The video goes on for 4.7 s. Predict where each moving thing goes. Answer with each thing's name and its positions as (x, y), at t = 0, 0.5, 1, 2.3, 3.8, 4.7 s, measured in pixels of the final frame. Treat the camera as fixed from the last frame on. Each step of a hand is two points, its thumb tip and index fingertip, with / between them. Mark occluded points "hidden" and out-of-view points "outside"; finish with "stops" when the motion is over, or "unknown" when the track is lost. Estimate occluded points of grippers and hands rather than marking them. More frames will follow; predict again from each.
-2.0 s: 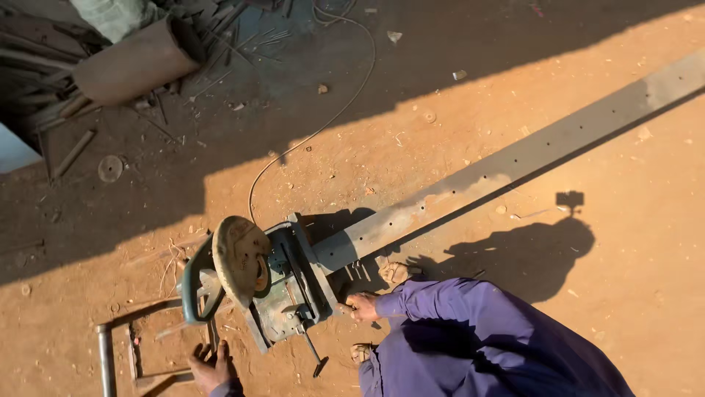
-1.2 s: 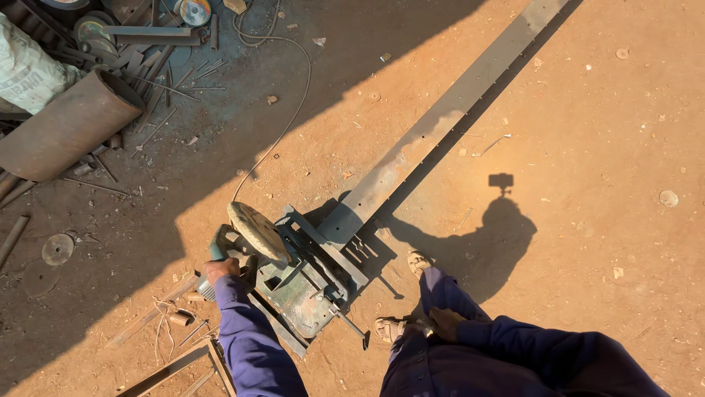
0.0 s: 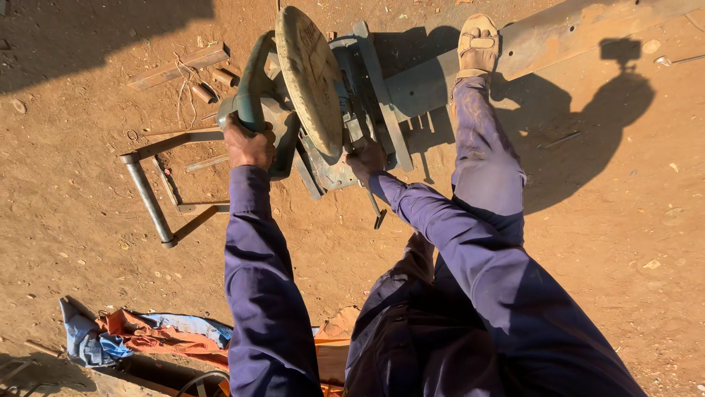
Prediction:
short metal rod: (349, 143) (347, 140) (346, 140) (392, 147) (350, 152) (358, 150)
chop saw with green handle and cream blade guard: (305, 86) (306, 83) (306, 80) (325, 114) (312, 111) (312, 111)
left hand: (269, 129)/(253, 110) (268, 135)/(252, 115) (266, 130)/(250, 110) (269, 111)/(262, 111) (266, 146)/(253, 125) (262, 148)/(250, 128)
right hand: (341, 150)/(349, 140) (341, 149)/(343, 145) (343, 150)/(348, 143) (387, 156)/(384, 145) (345, 160)/(344, 153) (350, 160)/(349, 150)

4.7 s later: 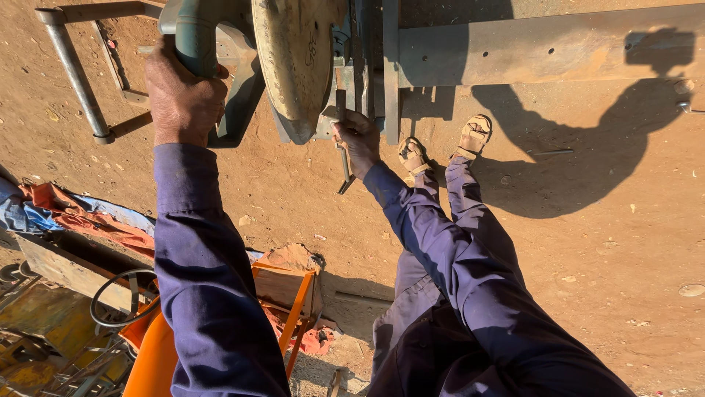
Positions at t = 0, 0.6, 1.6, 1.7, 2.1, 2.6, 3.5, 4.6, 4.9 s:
right hand: (329, 119)/(331, 105) (320, 126)/(327, 109) (333, 120)/(339, 110) (341, 117)/(340, 104) (349, 91)/(345, 79) (366, 74)/(337, 80) (323, 124)/(328, 111) stops

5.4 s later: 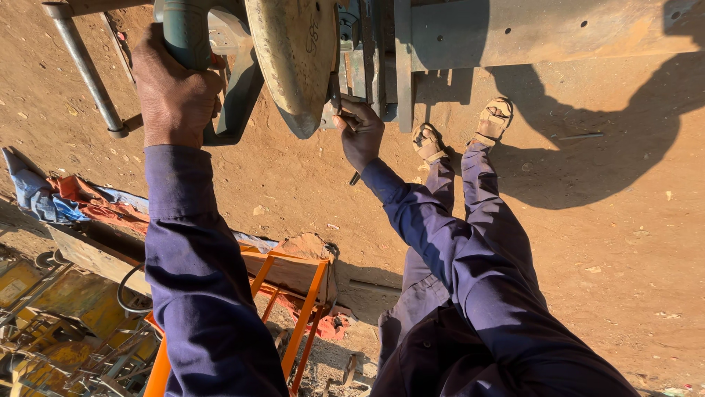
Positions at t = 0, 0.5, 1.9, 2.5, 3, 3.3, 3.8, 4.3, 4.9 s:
short metal rod: (336, 93) (334, 89) (355, 102) (344, 95) (335, 91) (336, 91) (335, 89) (335, 90) (344, 126)
left hand: (217, 65)/(191, 37) (210, 73)/(194, 39) (208, 73)/(195, 41) (207, 74)/(193, 38) (205, 74)/(191, 40) (204, 74)/(191, 39) (202, 77)/(188, 37) (205, 74)/(190, 37) (204, 70)/(190, 35)
right hand: (331, 113)/(335, 95) (327, 110)/(337, 98) (341, 121)/(341, 97) (341, 113)/(337, 108) (330, 110)/(333, 102) (328, 109)/(335, 101) (327, 106)/(343, 103) (324, 108)/(337, 96) (335, 144)/(342, 137)

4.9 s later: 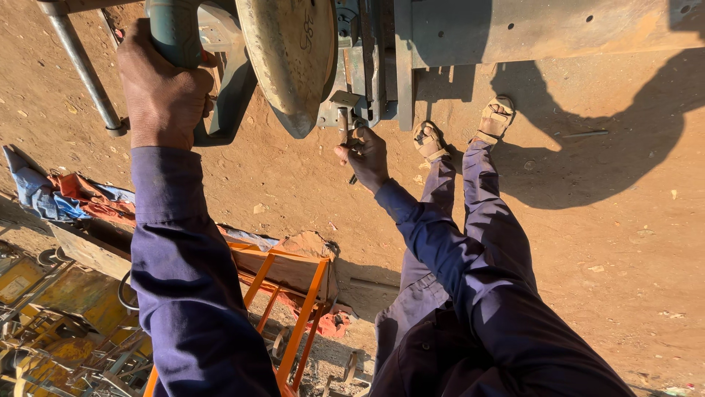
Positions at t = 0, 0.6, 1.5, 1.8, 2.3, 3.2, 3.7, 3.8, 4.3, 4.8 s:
short metal rod: (344, 126) (356, 105) (356, 90) (337, 87) (334, 89) stops
right hand: (334, 145)/(342, 138) (344, 125)/(347, 116) (359, 104)/(351, 94) (336, 110)/(334, 99) (329, 108)/(330, 98) (322, 109)/(331, 99) stops

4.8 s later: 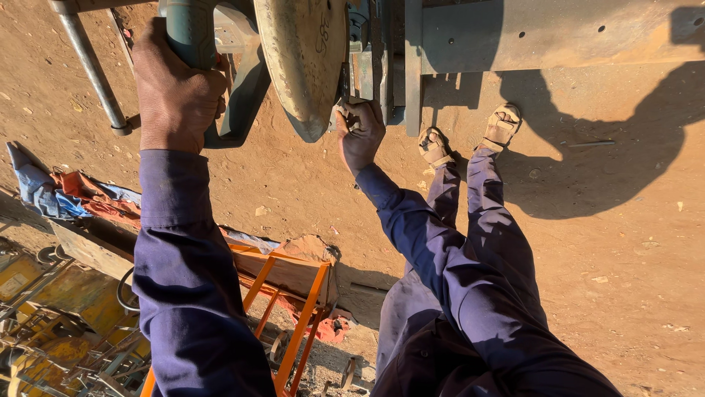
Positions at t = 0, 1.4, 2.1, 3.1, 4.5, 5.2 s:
short metal rod: (345, 90) (350, 119) (365, 98) (346, 88) stops
chop saw with green handle and cream blade guard: (296, 45) (300, 21) (302, 11) (299, 17) stops
left hand: (220, 70)/(201, 33) (219, 61)/(203, 31) (226, 42)/(197, 22) (224, 47)/(195, 12) stops
right hand: (335, 108)/(343, 105) (354, 132)/(346, 128) (359, 117)/(356, 111) (339, 100)/(345, 93) (345, 108)/(346, 100) (342, 106)/(344, 99)

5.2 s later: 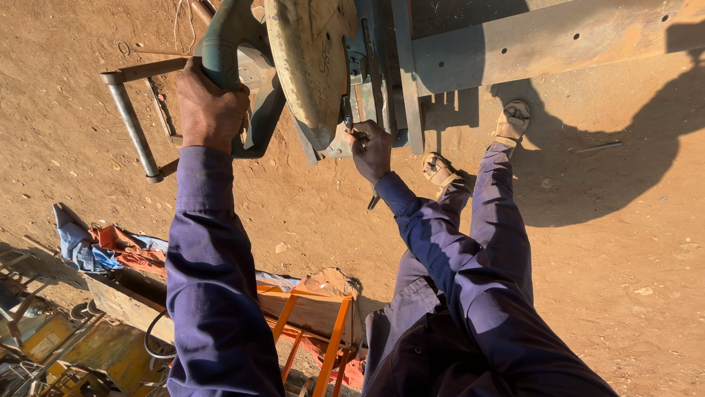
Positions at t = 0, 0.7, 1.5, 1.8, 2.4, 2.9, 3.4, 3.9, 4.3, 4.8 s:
short metal rod: (348, 115) (348, 130) (356, 111) (350, 115) (349, 119) (358, 133) (354, 120) (351, 122) (351, 119) (361, 125)
right hand: (349, 131)/(350, 124) (352, 141)/(342, 143) (356, 126)/(354, 117) (351, 126)/(351, 116) (353, 129)/(345, 124) (362, 149)/(362, 143) (352, 142)/(354, 126) (350, 140)/(355, 129) (347, 137)/(355, 125) (363, 138)/(356, 127)

